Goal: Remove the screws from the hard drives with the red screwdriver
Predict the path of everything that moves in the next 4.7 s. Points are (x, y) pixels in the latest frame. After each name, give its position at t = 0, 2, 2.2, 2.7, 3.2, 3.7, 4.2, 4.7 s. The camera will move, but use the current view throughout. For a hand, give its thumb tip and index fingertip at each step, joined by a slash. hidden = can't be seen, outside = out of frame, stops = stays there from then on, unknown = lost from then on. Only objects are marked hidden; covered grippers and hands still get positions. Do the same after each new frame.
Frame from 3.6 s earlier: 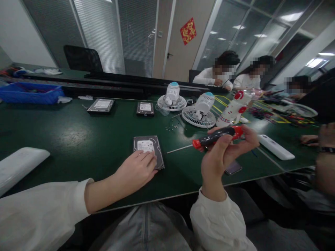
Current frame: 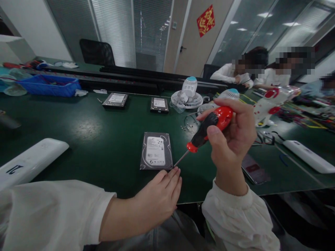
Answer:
red and black screwdriver: (204, 131) (205, 135) (202, 133) (196, 131) stops
right hand: (203, 129)/(215, 101) (196, 132)/(217, 103) (191, 133)/(213, 101) (198, 126)/(198, 99) (192, 123)/(203, 91) (196, 124)/(203, 96) (211, 121)/(207, 94) (196, 127)/(208, 100)

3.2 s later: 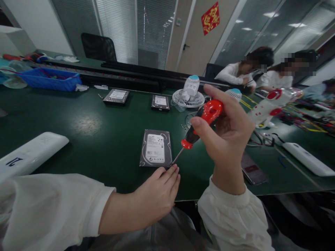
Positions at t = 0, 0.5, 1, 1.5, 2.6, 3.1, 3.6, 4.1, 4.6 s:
right hand: (195, 121)/(206, 88) (198, 122)/(207, 94) (213, 119)/(210, 91) (198, 124)/(211, 97) (217, 125)/(217, 86) (215, 124)/(227, 83) (196, 126)/(212, 92) (204, 128)/(215, 95) (202, 126)/(217, 90)

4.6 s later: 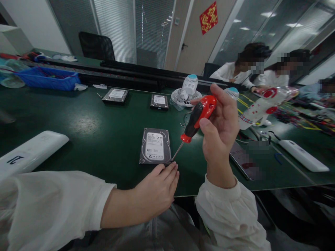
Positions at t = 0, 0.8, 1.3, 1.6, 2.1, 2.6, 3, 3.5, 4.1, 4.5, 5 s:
right hand: (200, 123)/(214, 88) (203, 122)/(212, 88) (198, 123)/(213, 85) (191, 129)/(211, 92) (187, 128)/(208, 95) (189, 128)/(207, 95) (199, 127)/(209, 90) (196, 127)/(209, 98) (196, 126)/(212, 94) (203, 126)/(213, 88) (201, 124)/(210, 98)

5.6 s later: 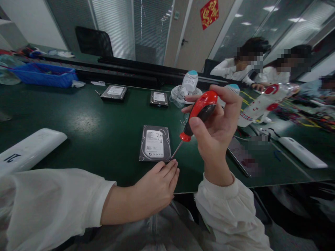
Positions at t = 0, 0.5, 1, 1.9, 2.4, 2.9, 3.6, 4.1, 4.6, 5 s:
right hand: (194, 122)/(212, 87) (208, 121)/(219, 84) (197, 119)/(210, 90) (195, 118)/(215, 90) (196, 117)/(212, 91) (186, 120)/(213, 91) (198, 115)/(215, 86) (199, 116)/(217, 82) (203, 113)/(218, 81) (195, 114)/(215, 90)

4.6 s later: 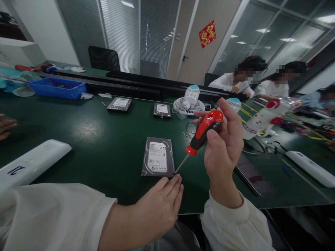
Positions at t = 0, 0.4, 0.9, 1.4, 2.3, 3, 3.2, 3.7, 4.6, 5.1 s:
right hand: (208, 131)/(221, 102) (200, 131)/(218, 110) (195, 134)/(219, 108) (196, 133)/(218, 108) (192, 135)/(221, 112) (192, 137)/(217, 108) (199, 133)/(219, 107) (202, 134)/(219, 104) (200, 133)/(218, 111) (197, 134)/(223, 104)

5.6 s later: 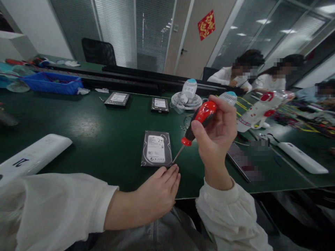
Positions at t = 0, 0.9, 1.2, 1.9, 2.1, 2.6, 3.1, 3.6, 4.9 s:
red and black screwdriver: (194, 126) (196, 128) (194, 128) (218, 138) (201, 160) (190, 162) (196, 156) stops
left hand: (178, 197)/(180, 174) (178, 196)/(179, 175) (177, 196)/(180, 174) (175, 194)/(180, 175) (175, 194)/(179, 175) (180, 218)/(185, 199) (178, 216)/(184, 199) stops
right hand: (193, 124)/(211, 98) (192, 123)/(209, 103) (204, 123)/(204, 98) (205, 142)/(234, 132) (200, 162)/(196, 160) (190, 176)/(183, 167) (171, 162)/(175, 167) (176, 166)/(174, 168) (180, 150)/(185, 153)

